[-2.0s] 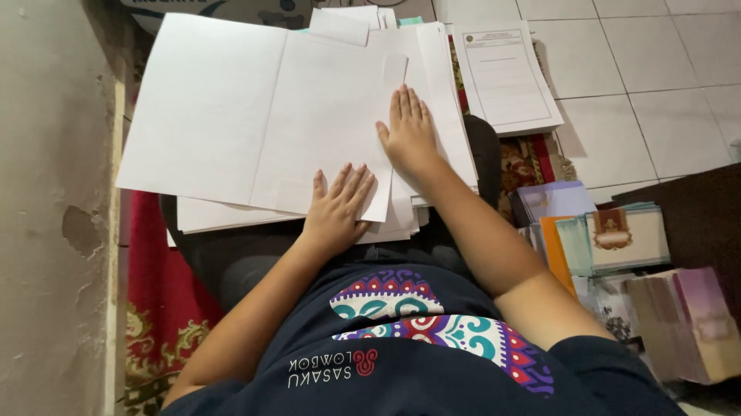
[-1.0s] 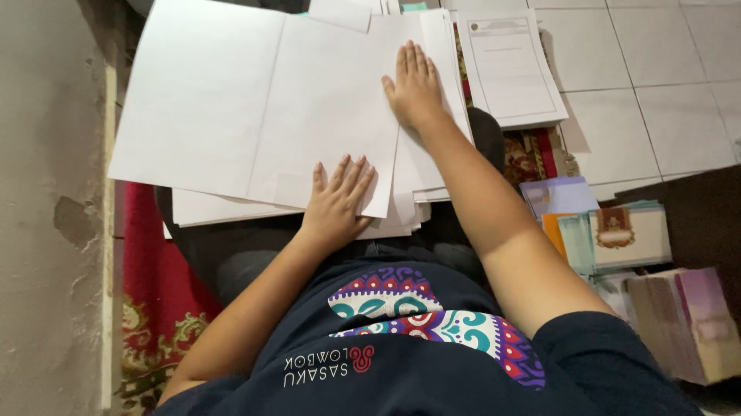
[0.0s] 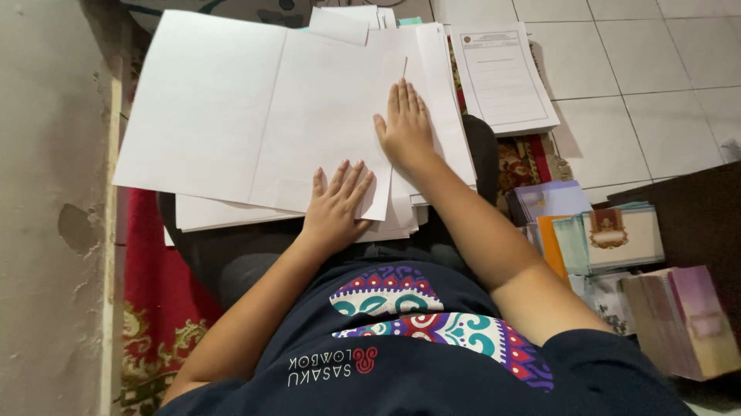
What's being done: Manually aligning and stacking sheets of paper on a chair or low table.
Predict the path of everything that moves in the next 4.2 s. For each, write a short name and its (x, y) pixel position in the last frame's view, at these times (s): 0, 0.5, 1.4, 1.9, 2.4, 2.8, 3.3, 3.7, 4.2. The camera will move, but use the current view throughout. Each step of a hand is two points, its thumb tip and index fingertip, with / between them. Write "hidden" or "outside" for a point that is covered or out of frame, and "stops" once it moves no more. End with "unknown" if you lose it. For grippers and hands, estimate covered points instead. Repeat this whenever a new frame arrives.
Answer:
white paper folder with printed cover: (282, 113) (283, 113) (282, 112) (282, 113) (283, 112) (285, 113) (365, 125) (347, 132) (329, 140)
left hand: (373, 220)/(372, 174) (372, 223)/(371, 174) (372, 224)/(371, 175) (374, 221)/(373, 174) (372, 222)/(373, 174) (373, 218)/(372, 174) (356, 218)/(395, 195) (217, 91)/(217, 85) (229, 107)/(228, 98)
right hand: (375, 117)/(394, 90) (378, 96)/(398, 68) (378, 98)/(398, 68) (380, 106)/(397, 76) (380, 96)/(399, 67) (380, 88)/(400, 59) (503, 95)/(485, 81) (480, 113)/(462, 122) (404, 116)/(419, 92)

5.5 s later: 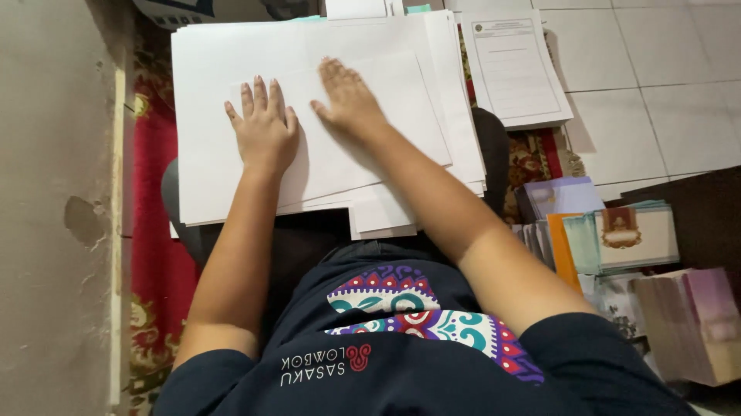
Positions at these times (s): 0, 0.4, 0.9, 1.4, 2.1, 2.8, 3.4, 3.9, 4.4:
left hand: (290, 108)/(274, 80) (284, 106)/(252, 78) (327, 120)/(318, 90) (301, 183)/(282, 152) (281, 110)/(260, 83) (292, 130)/(272, 104) (293, 89)/(281, 67) (294, 111)/(284, 84) (293, 122)/(278, 95)
right hand: (312, 103)/(322, 63) (399, 93)/(413, 60) (323, 95)/(336, 60) (401, 131)/(422, 98) (392, 83)/(409, 51) (380, 104)/(402, 73) (337, 92)/(348, 58) (380, 93)/(399, 61) (389, 90)/(409, 62)

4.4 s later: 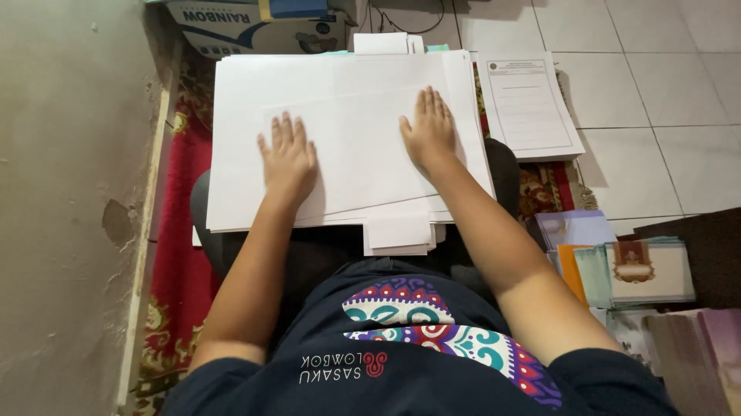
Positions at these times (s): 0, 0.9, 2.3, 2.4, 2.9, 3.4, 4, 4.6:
left hand: (311, 145)/(299, 120) (293, 129)/(275, 105) (328, 127)/(317, 104) (313, 125)/(298, 102) (329, 120)/(315, 98) (292, 119)/(270, 96) (289, 135)/(271, 111) (315, 144)/(302, 119)
right hand: (401, 120)/(421, 95) (420, 121)/(434, 93) (350, 132)/(358, 101) (377, 115)/(391, 88) (342, 132)/(358, 102) (397, 108)/(421, 80) (397, 130)/(419, 102) (381, 121)/(397, 92)

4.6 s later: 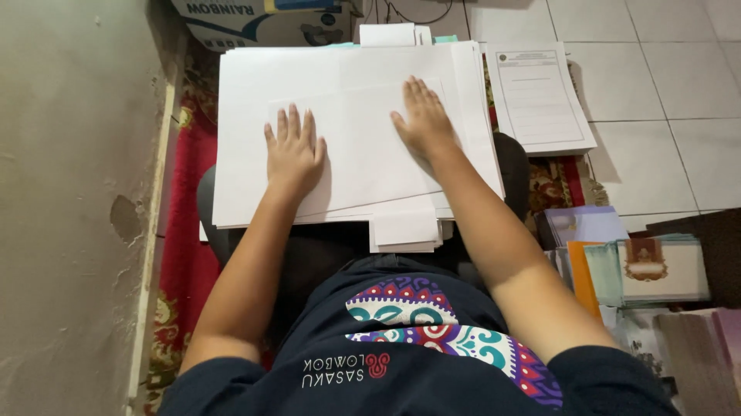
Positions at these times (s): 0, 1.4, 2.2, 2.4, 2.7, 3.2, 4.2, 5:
left hand: (323, 140)/(310, 113) (330, 147)/(324, 121) (312, 121)/(289, 99) (317, 119)/(295, 98) (346, 125)/(334, 99) (361, 126)/(360, 98) (351, 117)/(347, 88) (345, 125)/(338, 99)
right hand: (389, 115)/(405, 86) (402, 128)/(422, 99) (404, 105)/(430, 81) (406, 109)/(431, 84) (371, 117)/(385, 92) (363, 118)/(372, 93) (355, 114)/(375, 84) (360, 121)/(376, 89)

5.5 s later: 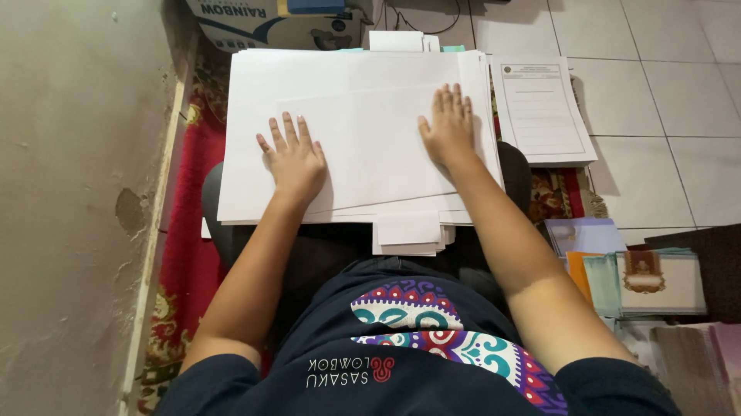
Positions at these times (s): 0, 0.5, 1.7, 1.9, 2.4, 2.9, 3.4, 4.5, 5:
white paper folder with printed cover: (370, 146) (369, 144) (367, 146) (368, 146) (363, 147) (365, 145) (367, 143) (528, 34) (566, 55)
left hand: (316, 143)/(300, 120) (320, 129)/(305, 102) (330, 129)/(323, 105) (306, 148)/(296, 123) (344, 124)/(336, 101) (321, 193)/(311, 163) (334, 210)/(327, 180) (450, 66)/(456, 32) (418, 93)/(430, 84)
right hand: (418, 119)/(437, 94) (412, 112)/(431, 84) (392, 118)/(414, 94) (421, 126)/(445, 102) (354, 130)/(367, 97) (428, 181)/(446, 152) (454, 168)/(474, 143) (531, 138)/(534, 137) (561, 110)/(564, 123)

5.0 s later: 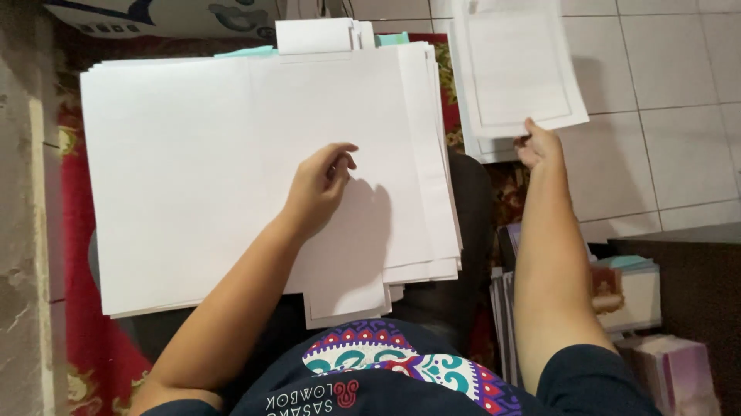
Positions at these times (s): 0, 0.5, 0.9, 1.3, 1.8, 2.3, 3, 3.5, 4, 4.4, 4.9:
white paper folder with printed cover: (518, 58) (489, 99) stops
unfolded white folder sheet with flaps: (266, 173) (266, 173) (266, 173) (266, 173) (266, 173) (266, 173) (273, 201) (271, 201) (267, 203) (269, 198) (270, 197)
left hand: (342, 163)/(355, 151) (346, 182)/(358, 172) (355, 209)/(366, 186) (331, 261)/(330, 227) (330, 265)/(326, 231) (328, 263)/(325, 234) (322, 262)/(322, 235) (318, 259)/(322, 236) (314, 261)/(321, 240) (327, 269)/(324, 233) (333, 276)/(325, 231)
right hand: (518, 112)/(524, 123) (505, 175)/(495, 175) (399, 219)/(398, 203) (361, 243)/(362, 224) (360, 250)/(360, 230) (359, 258)/(358, 233) (351, 304)/(337, 266) (358, 307)/(337, 277) (359, 267)/(353, 254) (331, 256)/(326, 230) (330, 257)/(325, 218)

